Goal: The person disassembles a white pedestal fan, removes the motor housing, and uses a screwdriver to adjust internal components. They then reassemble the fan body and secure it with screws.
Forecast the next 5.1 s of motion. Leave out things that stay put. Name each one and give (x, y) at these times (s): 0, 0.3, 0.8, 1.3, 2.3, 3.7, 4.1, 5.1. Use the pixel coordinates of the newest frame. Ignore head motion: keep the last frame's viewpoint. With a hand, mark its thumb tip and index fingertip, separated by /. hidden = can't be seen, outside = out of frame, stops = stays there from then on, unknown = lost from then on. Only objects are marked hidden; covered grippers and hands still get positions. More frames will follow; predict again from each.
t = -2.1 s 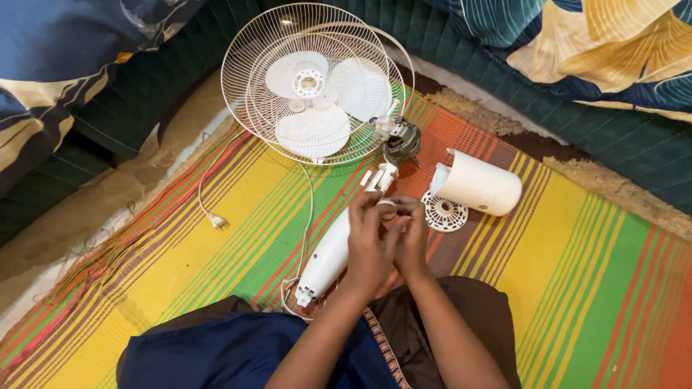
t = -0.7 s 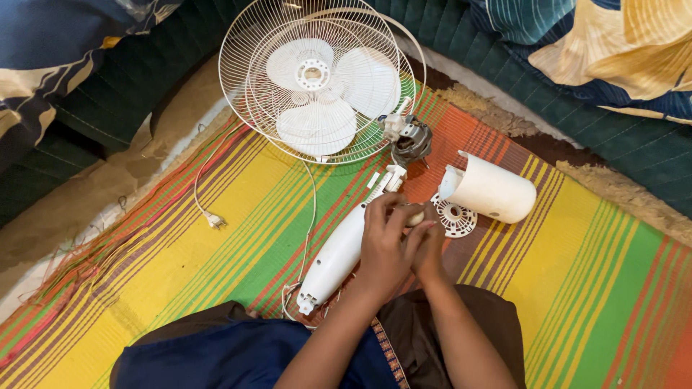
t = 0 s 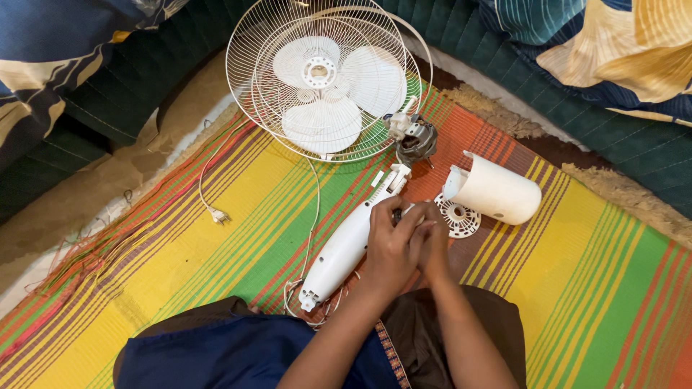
left hand: (429, 223)/(424, 202) (418, 225)/(419, 198) (419, 221)/(411, 201) (425, 224)/(414, 193) (419, 222)/(413, 192) (420, 229)/(409, 198) (422, 231)/(417, 203) (428, 227)/(416, 204)
right hand: (406, 218)/(413, 208) (411, 220)/(412, 210) (407, 226)/(409, 205) (409, 217)/(411, 210) (406, 221)/(406, 205) (404, 224)/(406, 208) (412, 233)/(412, 208) (412, 220)/(411, 211)

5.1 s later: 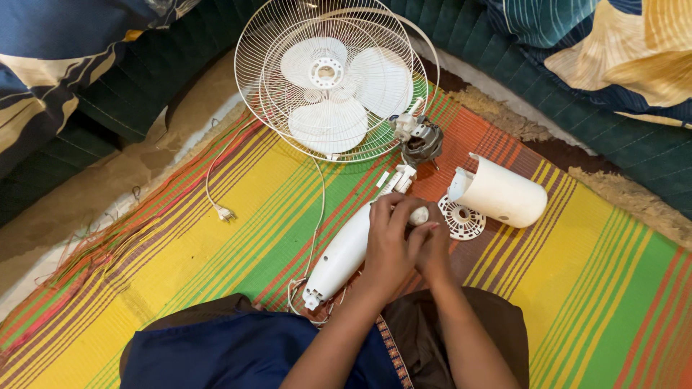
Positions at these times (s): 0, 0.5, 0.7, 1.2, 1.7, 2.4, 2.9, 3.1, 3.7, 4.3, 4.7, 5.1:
screwdriver with white-capped handle: (416, 217) (417, 214) (418, 217) (420, 220) (418, 216) (416, 216) (411, 215) (415, 215) (414, 213) (414, 216) (411, 218) (398, 215)
white plastic fan column: (351, 240) (351, 240) (351, 240) (351, 240) (351, 240) (351, 240) (351, 240) (351, 240) (351, 240) (351, 240) (351, 240) (357, 227)
left hand: (431, 226)/(419, 203) (431, 224)/(416, 198) (426, 227)/(422, 204) (439, 229)/(422, 204) (430, 228)/(421, 200) (428, 226)/(419, 199) (424, 225)/(411, 195) (427, 225)/(412, 200) (430, 225)/(408, 199) (425, 228)/(414, 196) (417, 231)/(409, 196) (357, 257)/(334, 219)
right hand: (415, 220)/(415, 211) (404, 223)/(410, 210) (411, 228)/(412, 212) (415, 223)/(413, 211) (410, 219)/(412, 208) (411, 222)/(417, 218) (407, 223)/(411, 210) (411, 221)/(414, 211) (408, 221)/(412, 209) (409, 226)/(412, 212) (418, 238)/(417, 199) (398, 229)/(401, 201)

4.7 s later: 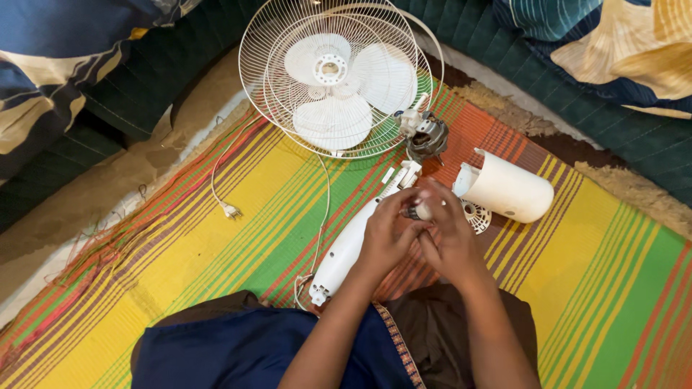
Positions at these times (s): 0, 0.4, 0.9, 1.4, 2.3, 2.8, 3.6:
screwdriver with white-capped handle: (417, 212) (405, 209) (386, 210) (392, 208) (400, 220) (399, 211) (400, 208)
white plastic fan column: (356, 236) (361, 221) stops
left hand: (423, 225)/(415, 189) (362, 251)/(339, 214) (353, 273)/(333, 228) (351, 274)/(330, 229) stops
right hand: (425, 232)/(424, 193) (404, 223)/(407, 194) (408, 215)/(398, 196) (405, 214)/(409, 197) (410, 237)/(415, 204) (396, 207)/(421, 209) (399, 214)/(417, 204)

